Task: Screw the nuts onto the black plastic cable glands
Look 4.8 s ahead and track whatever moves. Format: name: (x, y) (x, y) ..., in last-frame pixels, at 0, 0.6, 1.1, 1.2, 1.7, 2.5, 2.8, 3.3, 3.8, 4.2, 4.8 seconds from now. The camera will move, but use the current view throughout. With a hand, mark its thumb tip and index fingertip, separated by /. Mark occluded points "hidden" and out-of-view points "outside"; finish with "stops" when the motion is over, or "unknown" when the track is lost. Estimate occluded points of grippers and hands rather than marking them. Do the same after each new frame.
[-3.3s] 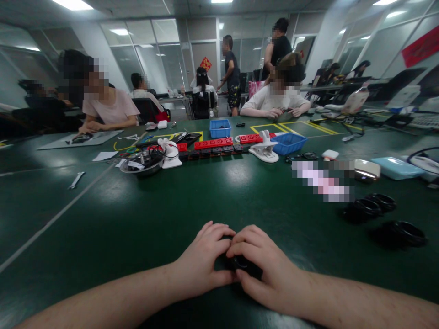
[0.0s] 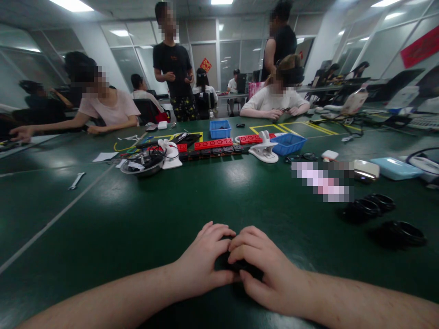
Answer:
black plastic cable gland: (240, 265) (233, 264) (244, 262) (245, 262) (239, 265) (231, 263) (237, 264) (241, 262) (231, 265) (230, 263) (244, 262)
left hand: (236, 277)/(240, 255) (235, 278)/(239, 257) (238, 279)/(243, 248) (237, 279)/(241, 249) (236, 278)/(240, 256) (236, 278)/(242, 252) (238, 279)/(243, 247) (237, 280)/(240, 252) (238, 278)/(238, 258) (236, 278)/(239, 257) (235, 278)/(242, 246)
right hand: (248, 273)/(232, 271) (251, 279)/(244, 293) (239, 274)/(231, 252) (233, 277)/(232, 249) (247, 272)/(232, 267) (251, 274)/(237, 293) (250, 270)/(228, 264) (234, 273)/(231, 257) (250, 278)/(235, 289) (250, 279)/(238, 293) (235, 275)/(230, 249)

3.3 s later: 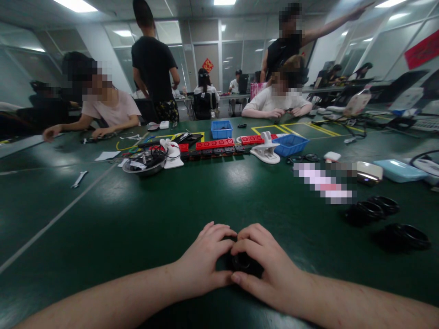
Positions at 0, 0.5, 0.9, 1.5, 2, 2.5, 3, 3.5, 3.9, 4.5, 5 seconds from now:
black plastic cable gland: (242, 263) (232, 265) (232, 264) (245, 263) (242, 263) (234, 265) (238, 266) (245, 263) (244, 264) (233, 264) (245, 263)
right hand: (235, 273)/(233, 258) (251, 279)/(237, 290) (252, 280)/(240, 294) (236, 276)/(232, 250) (241, 270)/(235, 260) (254, 278)/(238, 282) (253, 278)/(231, 270) (234, 280)/(232, 244) (242, 272)/(232, 258) (251, 277)/(236, 284) (238, 273)/(234, 251)

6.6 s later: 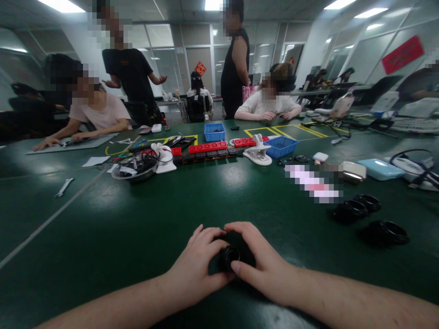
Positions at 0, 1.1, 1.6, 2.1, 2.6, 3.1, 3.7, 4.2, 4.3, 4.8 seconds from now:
black plastic cable gland: (231, 260) (240, 273) (234, 275) (241, 278) (242, 277) (236, 256) (236, 262) (236, 268) (236, 270) (236, 279)
black plastic gland nut: (230, 258) (232, 274) (228, 272) (233, 282) (234, 280) (233, 261) (233, 262) (233, 270) (232, 275) (232, 278)
left hand: (230, 276)/(232, 249) (232, 286)/(240, 267) (239, 308)/(239, 256) (226, 285)/(248, 281) (235, 290)/(243, 273) (231, 278)/(241, 251) (234, 280)/(237, 252) (246, 299)/(232, 255) (242, 305)/(240, 256) (242, 307)/(237, 267)
right hand: (232, 266)/(226, 227) (231, 301)/(224, 270) (233, 304)/(216, 262) (235, 303)/(226, 277) (232, 300)/(224, 274) (235, 272)/(224, 250) (234, 283)/(221, 256) (227, 295)/(219, 267) (229, 297)/(220, 271) (230, 311)/(217, 270)

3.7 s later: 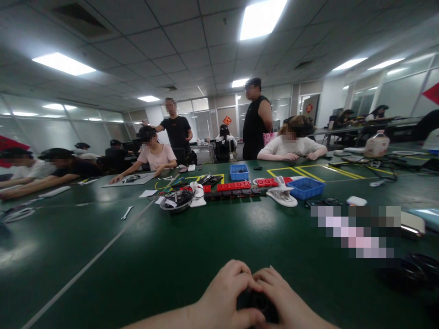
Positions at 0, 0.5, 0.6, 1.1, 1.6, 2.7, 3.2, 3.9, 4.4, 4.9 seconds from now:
black plastic cable gland: (261, 306) (262, 314) (262, 315) (263, 325) outside (266, 327) outside (268, 328) outside (268, 328)
black plastic gland nut: (258, 303) (258, 310) (257, 310) (258, 321) (260, 324) (261, 321) (256, 316) (261, 318) (261, 324) (262, 320)
left hand: (260, 325)/(262, 292) outside/(257, 295) outside/(264, 294) outside/(262, 309) (253, 328)/(273, 321) outside/(262, 311) (255, 320)/(271, 315) outside/(271, 308) (253, 324)/(272, 324) outside/(261, 318)
right hand: outside/(247, 297) outside/(245, 310) outside/(245, 314) outside/(242, 311) outside/(245, 316) outside/(244, 313) outside/(243, 309) outside/(240, 307) outside/(249, 317) outside/(252, 317)

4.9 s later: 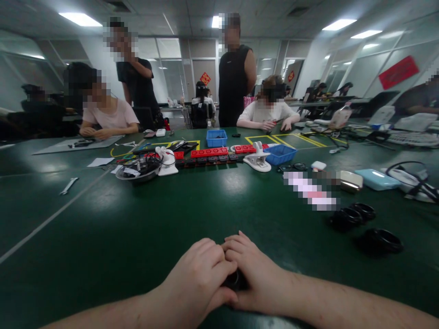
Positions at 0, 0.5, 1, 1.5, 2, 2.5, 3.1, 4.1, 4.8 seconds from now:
black plastic cable gland: (237, 281) (232, 279) (237, 285) (238, 285) (236, 281) (233, 279) (233, 278) (239, 251) (237, 233)
black plastic gland nut: (233, 278) (229, 275) (231, 286) (233, 285) (231, 280) (230, 276) (230, 276) (221, 249) (221, 248)
left hand: (238, 294)/(231, 276) (244, 309)/(243, 260) (223, 283)/(245, 287) (223, 285)/(244, 284) (233, 290)/(237, 276) (252, 301)/(232, 270) (222, 320)/(229, 233) (218, 260)/(225, 242) (222, 261)/(226, 237)
right hand: (223, 308)/(222, 274) (225, 311)/(212, 262) (227, 309)/(216, 268) (228, 308)/(221, 274) (227, 308)/(222, 272) (226, 308)/(221, 271) (222, 311)/(215, 256) (235, 261)/(234, 242) (234, 240)/(238, 233)

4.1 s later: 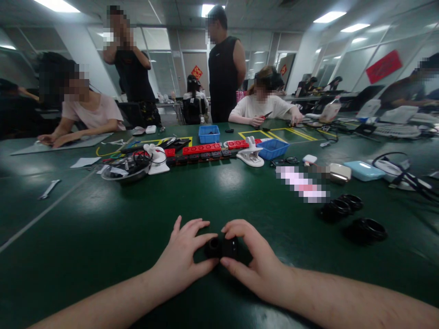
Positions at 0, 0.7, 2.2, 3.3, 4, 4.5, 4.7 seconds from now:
black plastic cable gland: (231, 249) (230, 231) (234, 238) (218, 253) (219, 203) (251, 198) (263, 207)
black plastic gland nut: (214, 247) (214, 245) (236, 232) stops
right hand: (227, 259)/(226, 241) (226, 238)/(231, 230) (228, 242)/(222, 227) (210, 253)/(207, 244) (214, 211)/(216, 203) (245, 201)/(248, 196) (257, 210)/(259, 206)

